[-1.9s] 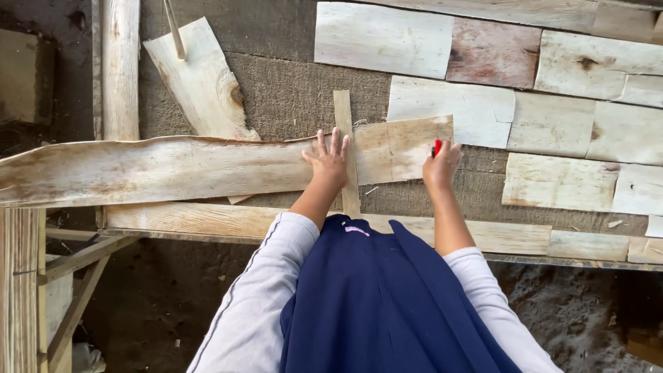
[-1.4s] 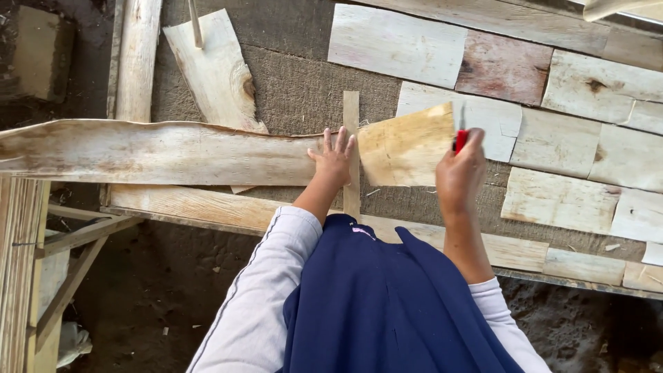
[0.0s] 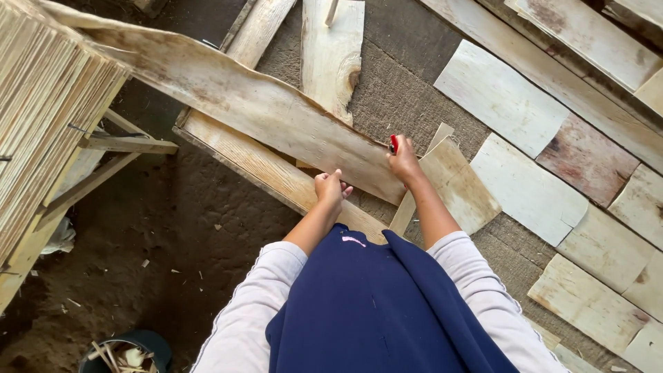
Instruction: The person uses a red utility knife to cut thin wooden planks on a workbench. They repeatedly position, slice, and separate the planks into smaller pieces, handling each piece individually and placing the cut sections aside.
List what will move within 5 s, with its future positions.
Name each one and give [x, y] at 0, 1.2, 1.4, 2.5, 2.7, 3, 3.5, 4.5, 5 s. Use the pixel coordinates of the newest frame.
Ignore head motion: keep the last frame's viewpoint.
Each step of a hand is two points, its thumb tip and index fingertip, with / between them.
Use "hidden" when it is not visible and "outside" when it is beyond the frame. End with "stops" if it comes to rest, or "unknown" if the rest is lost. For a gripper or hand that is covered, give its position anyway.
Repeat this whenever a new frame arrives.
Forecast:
red utility knife: [394, 144] [395, 171] [395, 169] [457, 202] [455, 180] [439, 145] [437, 143] [484, 157] [471, 166]
long wavy-edged veneer sheet: [243, 104] [327, 43] [330, 43] [336, 62] stops
small rectangular tan veneer piece: [459, 186] [459, 186] [459, 186] [415, 176] [409, 175] [406, 169] [403, 167] [442, 140] [442, 141]
narrow wooden straightedge strip: [417, 184] [399, 163] [392, 171] [373, 159] stops
left hand: [338, 171]/[330, 176] [319, 100]/[318, 73] [341, 108]/[351, 81] [408, 139]/[410, 120] [419, 182]/[427, 148] [409, 191]/[422, 153] [409, 190]/[421, 153] [405, 116]/[401, 115] [392, 149]/[385, 142]
right hand: [385, 158]/[391, 146] [375, 176]/[400, 173] [380, 179]/[398, 174] [444, 202]/[459, 198] [443, 179]/[454, 177] [428, 149]/[439, 151] [424, 154]/[434, 154] [477, 160]/[487, 154] [452, 161]/[465, 158]

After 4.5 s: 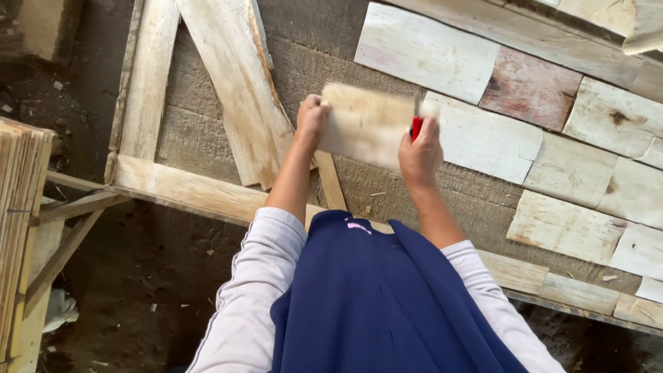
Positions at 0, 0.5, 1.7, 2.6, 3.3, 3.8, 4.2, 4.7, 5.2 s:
red utility knife: [416, 127] [408, 140] [380, 111] [385, 114] [382, 123] [383, 138] [386, 148] [396, 168] [391, 161]
small rectangular tan veneer piece: [368, 125] [369, 125] [354, 147] [353, 148] [353, 148] [353, 148] [353, 148] [353, 151] [357, 154]
left hand: [331, 107]/[329, 105] [328, 145]/[322, 138] [359, 183]/[374, 141] [356, 181]/[375, 139] [356, 180]/[374, 139] [356, 178]/[374, 139] [359, 180]/[375, 139] [362, 177]/[371, 138] [341, 132]/[318, 103]
right hand: [410, 132]/[419, 124] [388, 141]/[400, 133] [370, 121]/[383, 117] [375, 121]/[388, 117] [374, 135]/[386, 129] [376, 151]/[387, 143] [380, 160]/[391, 151] [392, 182]/[399, 174] [377, 169]/[390, 163]

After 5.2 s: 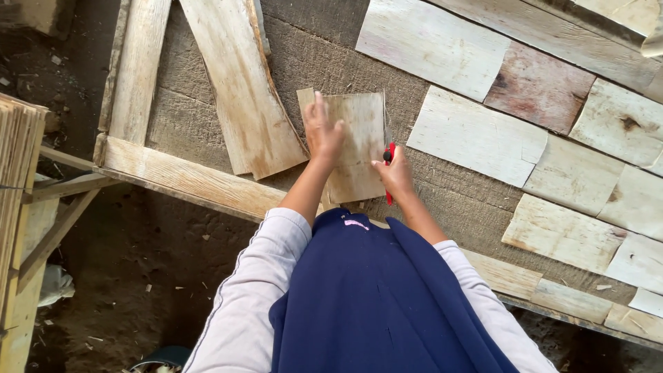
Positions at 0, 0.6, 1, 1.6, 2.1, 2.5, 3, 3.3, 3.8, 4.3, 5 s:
red utility knife: [390, 156] [409, 153] [420, 163] [459, 195] [476, 216] [476, 218] [471, 221] [476, 218] [445, 189] [428, 181] [385, 171]
small rectangular tan veneer piece: [354, 148] [357, 104] [366, 133] [438, 189] [484, 214] [485, 212] [485, 211] [467, 210] [425, 147] [380, 188] [359, 163]
left hand: [340, 124]/[316, 92] [306, 111]/[296, 106] [315, 117]/[313, 103] [380, 166]/[382, 153] [426, 193]/[428, 182] [426, 193]/[427, 183] [424, 194]/[428, 184] [405, 185]/[405, 175] [376, 181]/[367, 172] [333, 150]/[342, 136] [332, 168]/[310, 159]
right hand: [375, 164]/[388, 159] [394, 149]/[408, 143] [406, 165]/[420, 154] [457, 200]/[465, 195] [472, 224]/[481, 215] [474, 227]/[479, 216] [468, 229]/[476, 218] [474, 222]/[480, 218] [429, 186]/[442, 175] [414, 194]/[418, 184] [377, 183]/[382, 174]

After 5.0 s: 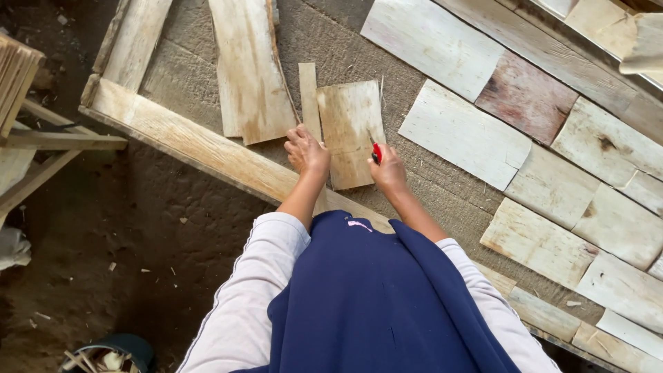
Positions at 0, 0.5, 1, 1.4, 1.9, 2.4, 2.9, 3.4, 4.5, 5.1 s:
red utility knife: [376, 153] [361, 175] [357, 186] [381, 182] [384, 180] [381, 182] [396, 181] [386, 184] [387, 184] [389, 107]
narrow wooden straightedge strip: [312, 130] [314, 136] [303, 119] [365, 110] [375, 119] stops
left hand: [324, 145]/[304, 131] [322, 146]/[294, 131] [312, 130]/[305, 123] [358, 130]/[350, 115] [372, 154]/[371, 126] [372, 158]/[370, 122] [372, 159]/[370, 123] [371, 158]/[370, 122] [373, 156]/[374, 119] [374, 162]/[372, 119]
right hand: [367, 165]/[373, 157] [354, 186]/[358, 178] [348, 194]/[354, 186] [368, 190]/[381, 166] [370, 192]/[389, 166] [374, 197]/[392, 163] [379, 194]/[392, 168] [373, 196]/[388, 173] [374, 194]/[388, 173] [385, 120]/[393, 115]

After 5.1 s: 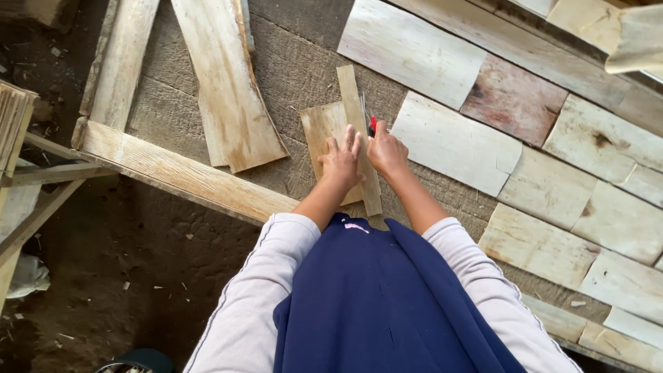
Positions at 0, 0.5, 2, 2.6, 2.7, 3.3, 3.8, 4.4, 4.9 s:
red utility knife: [372, 125] [364, 109] [379, 188] [384, 210] [385, 213] [373, 189] [383, 180] [421, 171] [461, 191]
small rectangular tan veneer piece: [334, 153] [334, 153] [334, 153] [334, 153] [334, 153] [337, 154] [313, 137] [364, 113] [390, 170]
narrow wooden straightedge strip: [358, 140] [359, 138] [358, 139] [358, 139] [359, 139] [350, 138] [384, 120] [325, 137] [325, 137]
left hand: [362, 180]/[357, 137] [361, 180]/[356, 136] [353, 183]/[355, 136] [355, 180]/[355, 135] [357, 180]/[357, 135] [329, 150]/[305, 142] [295, 128]/[285, 121] [332, 132]/[325, 125] [387, 146]/[404, 125]
right hand: [368, 139]/[376, 133] [361, 127]/[370, 115] [382, 206]/[385, 198] [388, 228]/[389, 222] [390, 230]/[390, 225] [366, 208]/[380, 188] [384, 197]/[388, 183] [404, 162]/[416, 156] [454, 188]/[461, 183]

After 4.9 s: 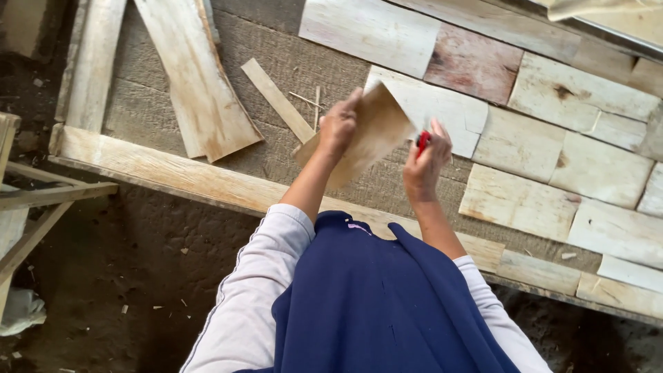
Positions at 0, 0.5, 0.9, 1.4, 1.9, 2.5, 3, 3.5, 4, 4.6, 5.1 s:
red utility knife: [423, 142] [444, 173] [455, 180] [438, 189] [444, 190] [445, 191] [434, 190] [433, 188] [443, 179] [443, 192] [486, 188]
small rectangular tan veneer piece: [357, 137] [381, 169] [407, 171] [410, 172] [418, 172] [424, 172] stops
left hand: [351, 114]/[364, 91] [395, 151]/[408, 149] [359, 158]/[356, 148] [366, 164]/[366, 155] [370, 162]/[376, 156] [379, 164]/[381, 156] [382, 164]/[381, 158] [381, 161]/[376, 151] [386, 173]/[393, 160] [401, 190]/[421, 176] [442, 203]/[455, 183]
right hand: [416, 140]/[421, 134] [427, 179]/[438, 172] [449, 189]/[454, 183] [431, 200]/[440, 195] [438, 201]/[446, 196] [440, 200]/[448, 195] [435, 202]/[438, 194] [433, 200]/[437, 193] [441, 191]/[445, 182] [433, 201]/[442, 198] [482, 199]/[488, 190]

